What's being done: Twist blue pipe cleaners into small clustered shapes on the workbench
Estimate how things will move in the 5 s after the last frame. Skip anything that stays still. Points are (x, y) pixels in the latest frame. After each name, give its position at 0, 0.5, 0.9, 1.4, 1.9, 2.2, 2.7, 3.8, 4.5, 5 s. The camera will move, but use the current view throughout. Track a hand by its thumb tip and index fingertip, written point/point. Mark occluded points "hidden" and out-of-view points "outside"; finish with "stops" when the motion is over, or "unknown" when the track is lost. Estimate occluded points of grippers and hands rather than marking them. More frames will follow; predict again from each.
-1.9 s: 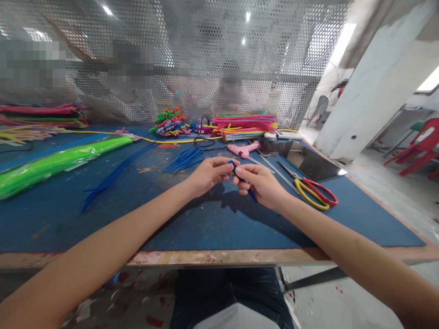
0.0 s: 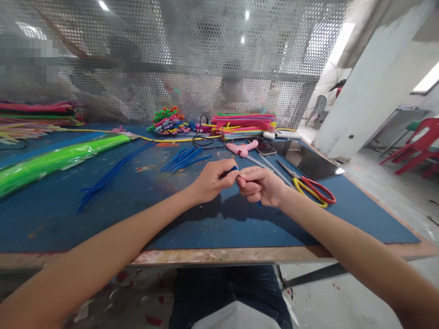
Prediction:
small twisted blue pipe cleaner piece: (235, 170) (236, 166) (236, 164) (236, 162) (233, 172) (231, 172) (234, 173) (232, 162) (231, 160) (228, 163)
left hand: (238, 171)/(232, 183) (234, 157)/(232, 178) (238, 172)/(233, 179) (236, 164)/(234, 168) (236, 160)/(233, 168) (237, 164)/(232, 170) (239, 170)/(236, 174) (236, 161)/(232, 161) (239, 165)/(234, 170) (240, 165)/(232, 175)
right hand: (239, 178)/(243, 184) (244, 168)/(242, 174) (237, 179)/(241, 188) (235, 172)/(235, 178) (233, 173)/(235, 179) (239, 172)/(237, 173) (241, 171)/(237, 171) (237, 171)/(236, 174) (238, 170)/(239, 174) (240, 174)/(241, 183)

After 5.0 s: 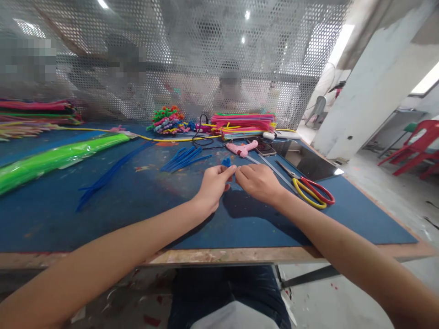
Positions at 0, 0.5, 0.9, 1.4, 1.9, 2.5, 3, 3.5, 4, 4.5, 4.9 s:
small twisted blue pipe cleaner piece: (228, 164) (229, 159) (224, 161) (225, 159) (232, 170) (233, 169) (232, 165) (237, 164) (239, 168) (238, 187) (237, 188)
left hand: (239, 165)/(231, 175) (240, 162)/(237, 166) (238, 163)/(231, 170) (233, 161)/(230, 159) (236, 177)/(230, 167) (237, 174)/(232, 171) (238, 168)/(233, 166) (236, 163)/(235, 165) (237, 176)/(243, 176) (236, 183)/(241, 188) (235, 183)/(239, 187)
right hand: (239, 175)/(240, 184) (238, 166)/(239, 173) (235, 172)/(234, 180) (239, 167)/(234, 171) (239, 168)/(237, 171) (241, 168)/(236, 170) (240, 171)/(231, 170) (239, 167)/(240, 168) (240, 164)/(242, 170) (237, 173)/(236, 173) (236, 175)/(237, 176)

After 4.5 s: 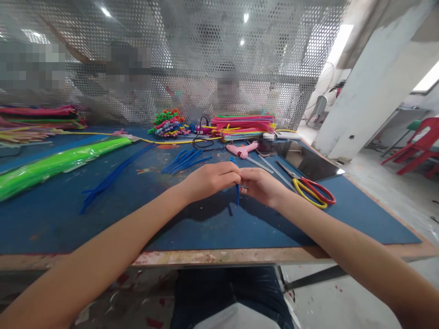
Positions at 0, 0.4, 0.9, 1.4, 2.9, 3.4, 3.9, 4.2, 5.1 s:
small twisted blue pipe cleaner piece: (238, 187) (237, 188) (235, 164) (234, 167) (239, 167) (236, 170) (238, 163) (240, 165) (235, 167)
left hand: (236, 184)/(242, 188) (235, 184)/(239, 188) (238, 168)/(232, 168) (236, 174)/(232, 171) (236, 169)/(235, 175) (237, 173)/(231, 175) (240, 169)/(238, 171) (240, 171)/(234, 177) (238, 173)/(238, 163)

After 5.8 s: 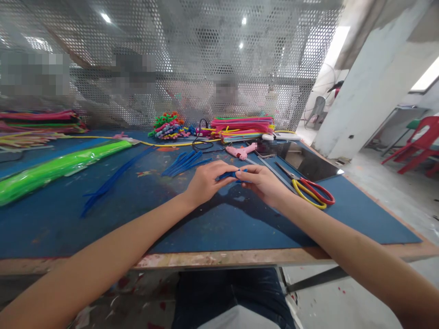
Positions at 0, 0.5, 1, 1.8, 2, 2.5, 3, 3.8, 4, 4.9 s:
small twisted blue pipe cleaner piece: (233, 174) (228, 177) (235, 165) (235, 169) (236, 172) (238, 175) (239, 175) (237, 174) (238, 174) (245, 168)
left hand: (237, 180)/(239, 172) (238, 180)/(238, 177) (235, 169)/(234, 163) (238, 173)/(233, 174) (238, 178)/(233, 179) (240, 177)/(238, 176) (243, 183)/(237, 184) (242, 178)/(239, 180) (241, 179)/(239, 181) (241, 175)/(238, 176)
right hand: (235, 175)/(236, 176) (235, 178)/(238, 177) (241, 163)/(241, 168) (238, 172)/(237, 172) (239, 175)/(240, 180) (238, 170)/(245, 178) (241, 177)/(252, 182) (242, 174)/(251, 181) (242, 174)/(251, 181) (236, 170)/(245, 183)

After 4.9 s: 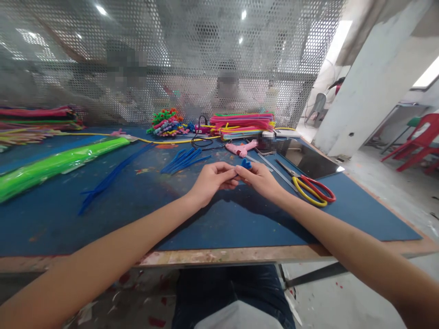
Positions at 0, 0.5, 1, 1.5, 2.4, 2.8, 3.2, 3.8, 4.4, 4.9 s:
small twisted blue pipe cleaner piece: (246, 165) (249, 164) (249, 164) (249, 171) (238, 191) (239, 173) stops
left hand: (241, 172)/(238, 173) (243, 173)/(239, 173) (240, 175)/(239, 173) (243, 176)/(240, 180) (242, 188)/(237, 196) (230, 174)/(231, 175) (232, 175)/(231, 178) (235, 176)/(232, 180) stops
right hand: (236, 167)/(245, 180) (237, 166)/(248, 181) (238, 163)/(248, 178) (238, 173)/(246, 183) (238, 191)/(247, 193) (238, 165)/(241, 179) (238, 172)/(241, 178) (245, 156)/(241, 173) (239, 176)/(243, 178) (245, 184)/(243, 189)

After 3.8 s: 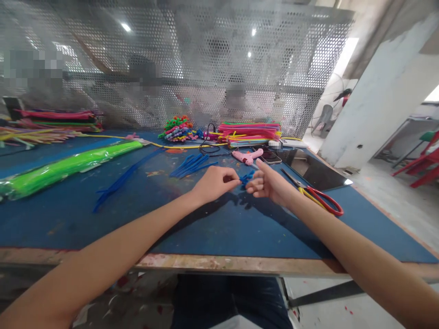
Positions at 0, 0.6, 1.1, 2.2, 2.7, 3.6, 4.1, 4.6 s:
branched blue pipe cleaner cluster: (246, 182) (246, 182) (246, 182) (246, 182) (246, 182) (246, 155) (249, 158) (244, 164)
left hand: (242, 183)/(238, 187) (241, 184)/(238, 188) (242, 183)/(237, 188) (237, 177)/(227, 183) (235, 172)/(225, 179) (243, 169)/(244, 172) (247, 176)/(251, 183) (235, 162)/(232, 153)
right hand: (252, 164)/(247, 180) (245, 182)/(249, 185) (252, 191)/(250, 196) (248, 185)/(234, 182) (250, 176)/(239, 167) (245, 170)/(248, 175) (246, 171)/(245, 176) (245, 171)/(245, 178)

